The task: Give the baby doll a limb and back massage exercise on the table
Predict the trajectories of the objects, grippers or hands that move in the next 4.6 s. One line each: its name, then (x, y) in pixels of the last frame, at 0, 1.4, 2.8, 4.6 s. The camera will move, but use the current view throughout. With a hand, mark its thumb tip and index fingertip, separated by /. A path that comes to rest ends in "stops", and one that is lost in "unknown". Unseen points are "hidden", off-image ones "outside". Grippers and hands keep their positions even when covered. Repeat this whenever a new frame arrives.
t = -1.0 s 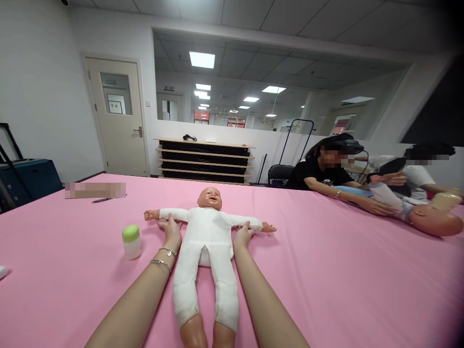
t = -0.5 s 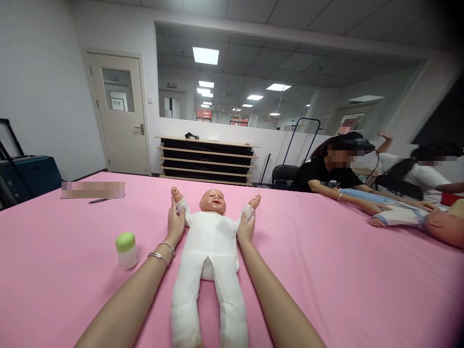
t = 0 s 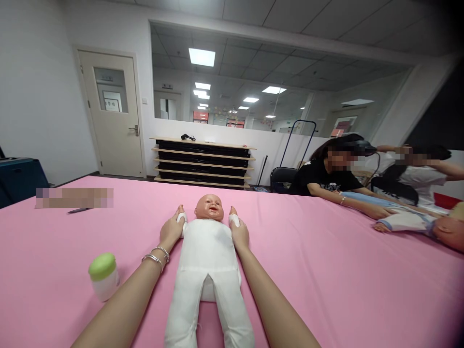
left hand: (183, 215)/(181, 208) (176, 238)/(174, 230) (163, 224)/(138, 228) (171, 224)/(149, 217)
right hand: (232, 219)/(231, 219) (246, 254)/(243, 237) (261, 231)/(262, 221) (250, 233)/(263, 225)

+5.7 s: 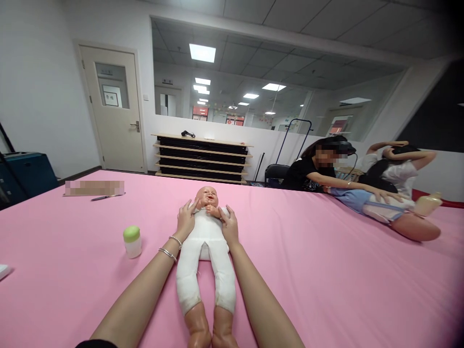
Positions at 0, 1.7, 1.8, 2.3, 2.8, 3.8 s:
left hand: (191, 212)/(196, 198) (201, 210)/(208, 199) (202, 212)/(211, 202) (177, 208)/(168, 203) (182, 207)/(171, 194) (184, 208)/(180, 195)
right hand: (224, 219)/(218, 209) (237, 233)/(232, 223) (234, 226)/(229, 216) (246, 323)/(242, 313) (251, 269)/(245, 260) (245, 290)/(240, 280)

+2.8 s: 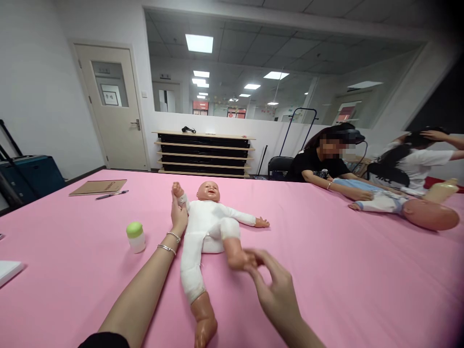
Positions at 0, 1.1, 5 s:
left hand: (184, 202)/(172, 191) (186, 204)/(182, 191) unknown
right hand: (251, 261)/(246, 253) (247, 283)/(241, 272) (263, 209)/(261, 203)

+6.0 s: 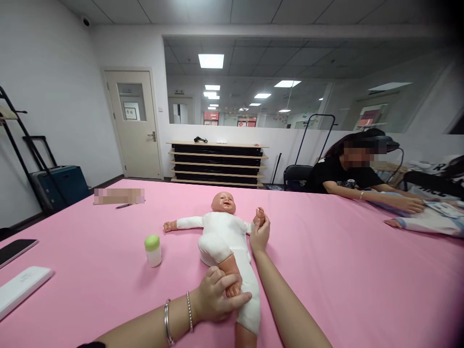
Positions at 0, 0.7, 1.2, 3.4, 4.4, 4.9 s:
baby doll with white cloth body: (225, 238) (225, 241) (227, 240) (224, 241) (224, 242) (225, 249)
left hand: (234, 299)/(249, 294) outside (219, 254)/(226, 256) outside outside outside
right hand: (260, 218)/(262, 212) (285, 228)/(280, 222) (239, 207)/(240, 201) (284, 222)/(277, 218) (282, 228)/(282, 228) unknown

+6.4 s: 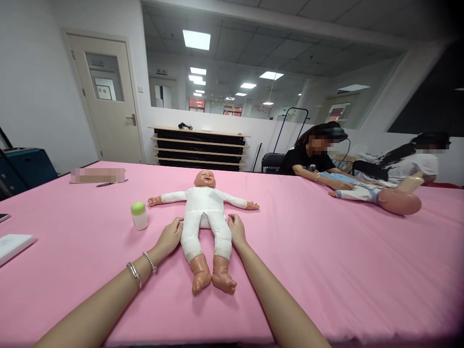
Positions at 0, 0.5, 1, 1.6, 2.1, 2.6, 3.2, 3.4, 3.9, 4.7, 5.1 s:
left hand: (183, 222)/(187, 220) (183, 223)/(187, 221) (184, 221)/(188, 223) (205, 200)/(209, 193) unknown
right hand: (229, 217)/(227, 218) (240, 208)/(235, 209) (252, 196)/(248, 194) (251, 198)/(251, 195) unknown

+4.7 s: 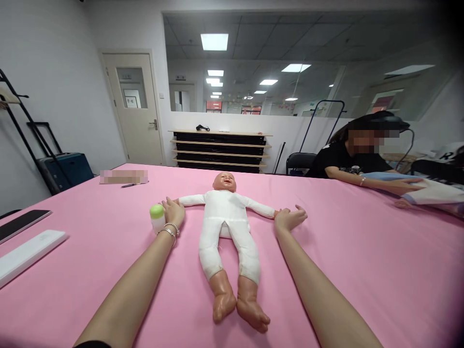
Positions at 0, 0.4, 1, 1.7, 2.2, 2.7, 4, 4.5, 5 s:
left hand: (180, 203)/(167, 197) (182, 198)/(169, 190) (181, 195)/(181, 190) (183, 196)/(177, 189) (182, 196)/(181, 191) unknown
right hand: (289, 209)/(293, 204) (188, 189)/(184, 182) (181, 193)/(181, 195) (185, 191)/(182, 195) (186, 191)/(182, 195) (206, 263)/(193, 249) (221, 265)/(216, 257) (212, 290)/(207, 251) (220, 274)/(209, 255)

